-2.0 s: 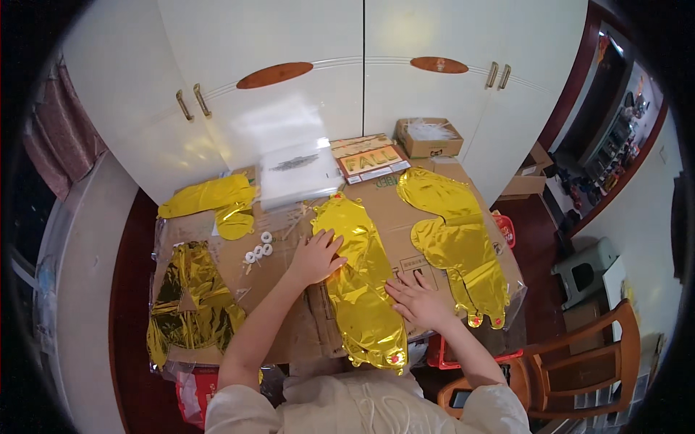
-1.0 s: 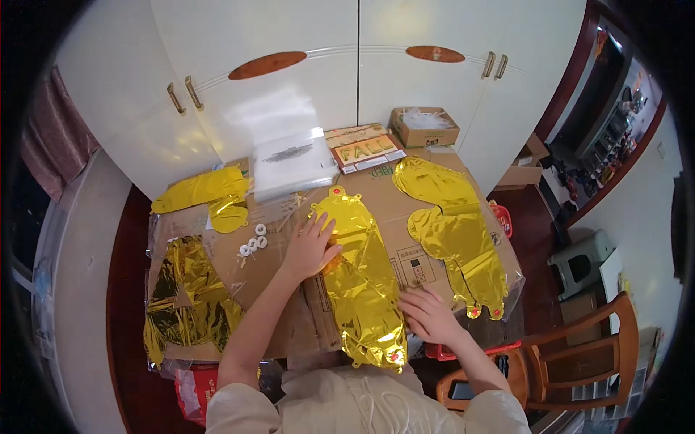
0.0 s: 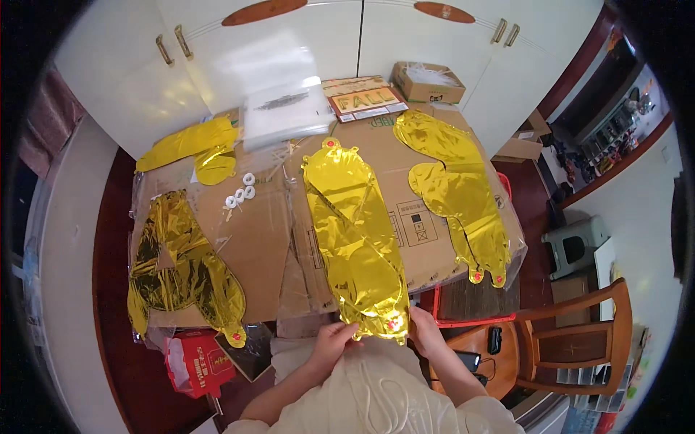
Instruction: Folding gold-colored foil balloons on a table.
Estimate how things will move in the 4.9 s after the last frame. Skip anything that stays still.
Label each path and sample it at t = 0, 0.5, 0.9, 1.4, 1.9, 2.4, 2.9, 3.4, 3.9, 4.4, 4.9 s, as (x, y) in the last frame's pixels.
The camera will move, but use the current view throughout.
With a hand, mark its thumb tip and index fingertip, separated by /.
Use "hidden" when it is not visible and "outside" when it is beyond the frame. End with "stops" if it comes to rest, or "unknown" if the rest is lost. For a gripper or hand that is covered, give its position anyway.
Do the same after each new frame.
gold foil letter balloons: (356, 239) (357, 248) (359, 250) (356, 250) (357, 252) (357, 249) (356, 247) (356, 248) (353, 242) (353, 246) (357, 218)
left hand: (355, 324)/(360, 329) (354, 326)/(362, 327) (360, 329)/(366, 330) (359, 331)/(366, 331) (325, 339)/(331, 332) (339, 298)/(350, 277) (327, 297)/(344, 272) (336, 285)/(348, 273) (334, 271)/(336, 259) (321, 244)/(336, 243) (335, 250)/(325, 257)
right hand: (406, 309)/(398, 315) (405, 320)/(398, 323) (417, 319)/(412, 314) (408, 297)/(386, 284) (405, 292)/(384, 284) (397, 289)/(387, 277) (396, 288)/(389, 275) (397, 288)/(390, 273) (397, 260)/(392, 255) (379, 260)/(369, 246) (371, 221)/(371, 206)

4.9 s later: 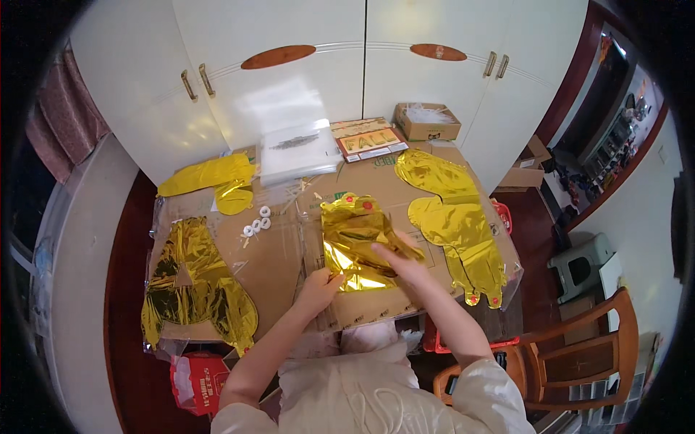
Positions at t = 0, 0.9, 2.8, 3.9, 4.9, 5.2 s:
gold foil letter balloons: (362, 247) (364, 247) (362, 245) (360, 275) stops
left hand: (342, 277)/(333, 284) (342, 283)/(337, 283) (343, 282)/(338, 284) (341, 306)/(351, 298) (369, 317)/(382, 296) (367, 318)/(380, 292)
right hand: (373, 249)/(373, 236) (404, 253)/(407, 239) (386, 252)/(380, 252) (405, 308)/(393, 304) (410, 330)/(411, 321) (407, 332)/(390, 336)

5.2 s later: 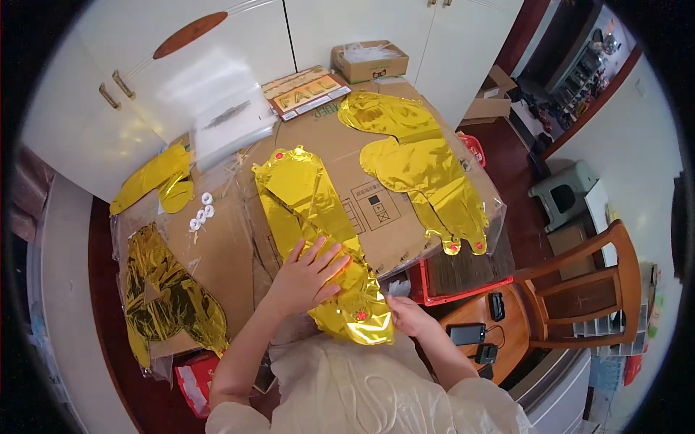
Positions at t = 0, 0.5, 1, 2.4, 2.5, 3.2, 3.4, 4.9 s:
left hand: (338, 289)/(345, 258) (339, 290)/(344, 257) (354, 288)/(364, 262) (285, 314)/(285, 307) (293, 331)/(297, 330) (314, 324)/(321, 324) (322, 320)/(326, 316) (293, 284)/(297, 263)
right hand: (387, 295)/(370, 301) (373, 299)/(373, 306) (378, 281)/(369, 289) (382, 281)/(365, 293) (377, 283)/(361, 292) (367, 295)/(359, 303) (362, 300)/(357, 306) (350, 268)/(334, 253)

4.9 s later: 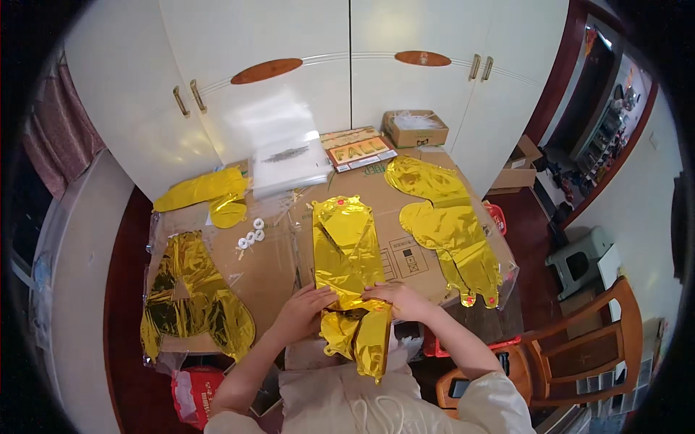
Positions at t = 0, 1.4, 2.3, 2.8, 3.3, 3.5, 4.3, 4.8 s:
gold foil letter balloons: (351, 280) (348, 278) (348, 284) (346, 254) stops
left hand: (325, 313)/(334, 295) (336, 306)/(336, 295) (335, 305)/(338, 299) (337, 293)/(338, 287) (336, 282)/(327, 267) (336, 281)/(318, 260) (373, 322)/(359, 285) (378, 327)/(369, 287)
right hand: (377, 309)/(365, 294) (379, 293)/(368, 287) (375, 339)/(367, 334) (366, 258)/(365, 251) (360, 248)/(360, 235) (359, 246)/(363, 234) (356, 241)/(363, 230) (357, 240)/(364, 228)

